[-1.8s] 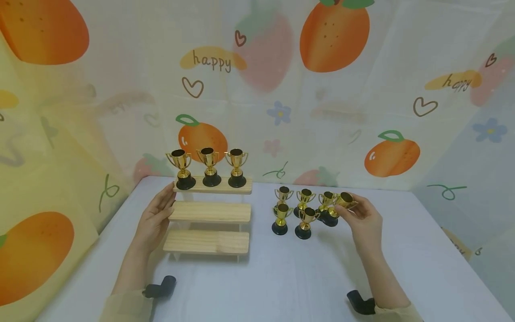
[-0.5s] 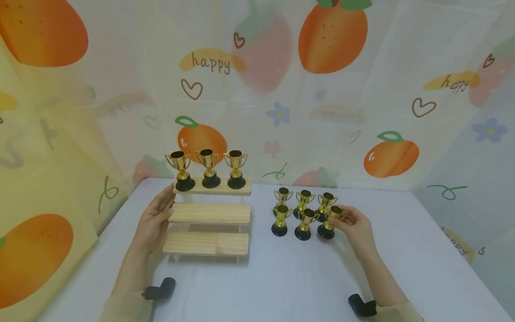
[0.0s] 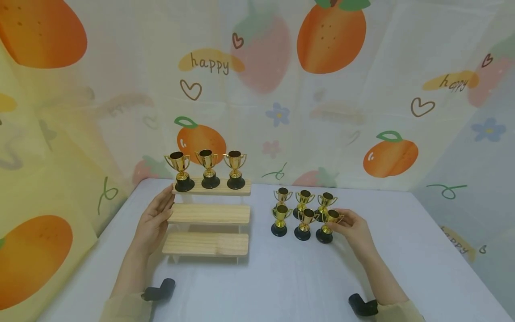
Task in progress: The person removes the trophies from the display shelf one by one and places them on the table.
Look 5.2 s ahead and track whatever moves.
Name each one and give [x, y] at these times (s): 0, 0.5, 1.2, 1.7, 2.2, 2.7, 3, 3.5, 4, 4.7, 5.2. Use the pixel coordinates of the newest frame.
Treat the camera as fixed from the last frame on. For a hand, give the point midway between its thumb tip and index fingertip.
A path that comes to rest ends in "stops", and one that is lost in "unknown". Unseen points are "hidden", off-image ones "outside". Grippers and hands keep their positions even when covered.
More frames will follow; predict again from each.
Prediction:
right hand: [324, 216] [323, 216] [323, 217] [325, 208] [321, 188] [288, 178] [267, 174] [243, 164] [232, 159] stops

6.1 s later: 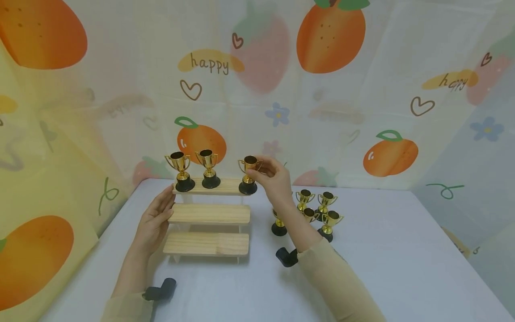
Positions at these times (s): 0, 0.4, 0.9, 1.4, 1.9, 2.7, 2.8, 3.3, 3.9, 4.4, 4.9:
small gold trophy with black base: [249, 175] [257, 181] [266, 193] [272, 213] [276, 227] [279, 239] [279, 240] [278, 243] stops
right hand: [246, 165] [254, 172] [264, 183] [271, 204] [274, 219] [275, 228] [275, 229] [274, 232] stops

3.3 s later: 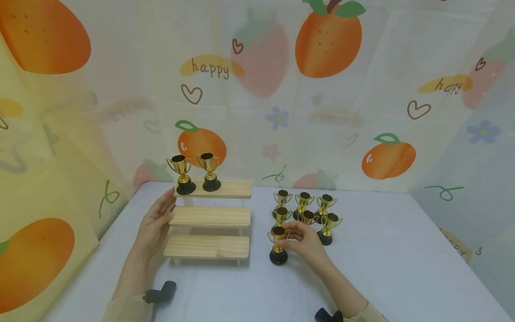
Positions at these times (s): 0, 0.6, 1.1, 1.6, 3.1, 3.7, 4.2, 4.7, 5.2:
right hand: [274, 234] [275, 239] [274, 240] [273, 237] [253, 194] [228, 174] [215, 164] [206, 160] [204, 160]

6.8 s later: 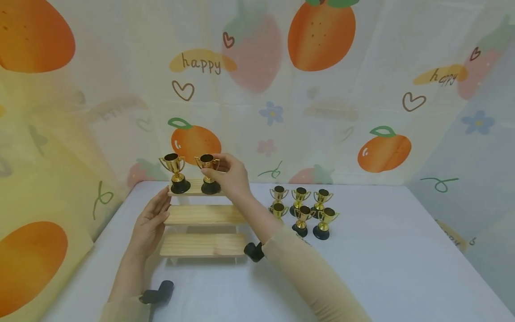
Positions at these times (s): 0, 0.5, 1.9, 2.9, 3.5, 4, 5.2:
small gold trophy with black base: [208, 174] [223, 179] [290, 201] [304, 229] [303, 241] [303, 246] [303, 248]
right hand: [201, 163] [217, 168] [287, 194] [302, 219] [299, 231] [298, 236] [298, 240]

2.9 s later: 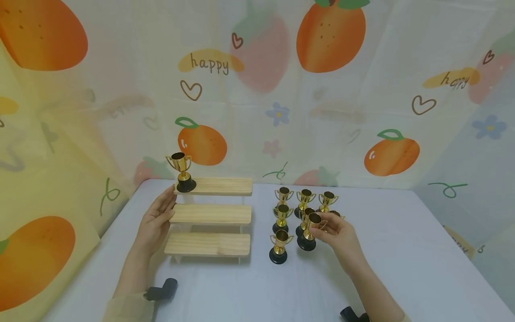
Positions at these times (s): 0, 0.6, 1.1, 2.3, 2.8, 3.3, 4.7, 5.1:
small gold trophy with black base: [310, 231] [308, 244] [309, 248] stops
right hand: [307, 221] [303, 233] [303, 238] [303, 242] [305, 230] [300, 208] [200, 166] [188, 165]

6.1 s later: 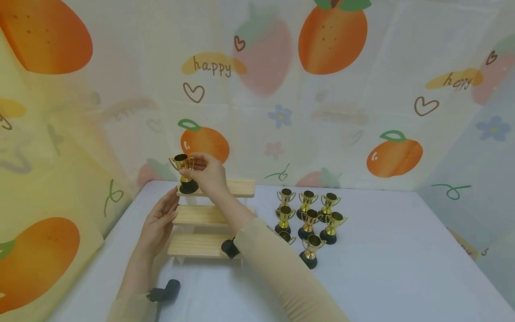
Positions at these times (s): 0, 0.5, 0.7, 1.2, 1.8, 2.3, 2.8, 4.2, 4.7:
small gold trophy with black base: [185, 174] [184, 174] [185, 174] [184, 173] [185, 174] [198, 171] [222, 169] [312, 203] [336, 217]
right hand: [180, 163] [181, 163] [181, 163] [180, 164] [182, 164] [193, 161] [220, 160] [309, 196] [334, 210]

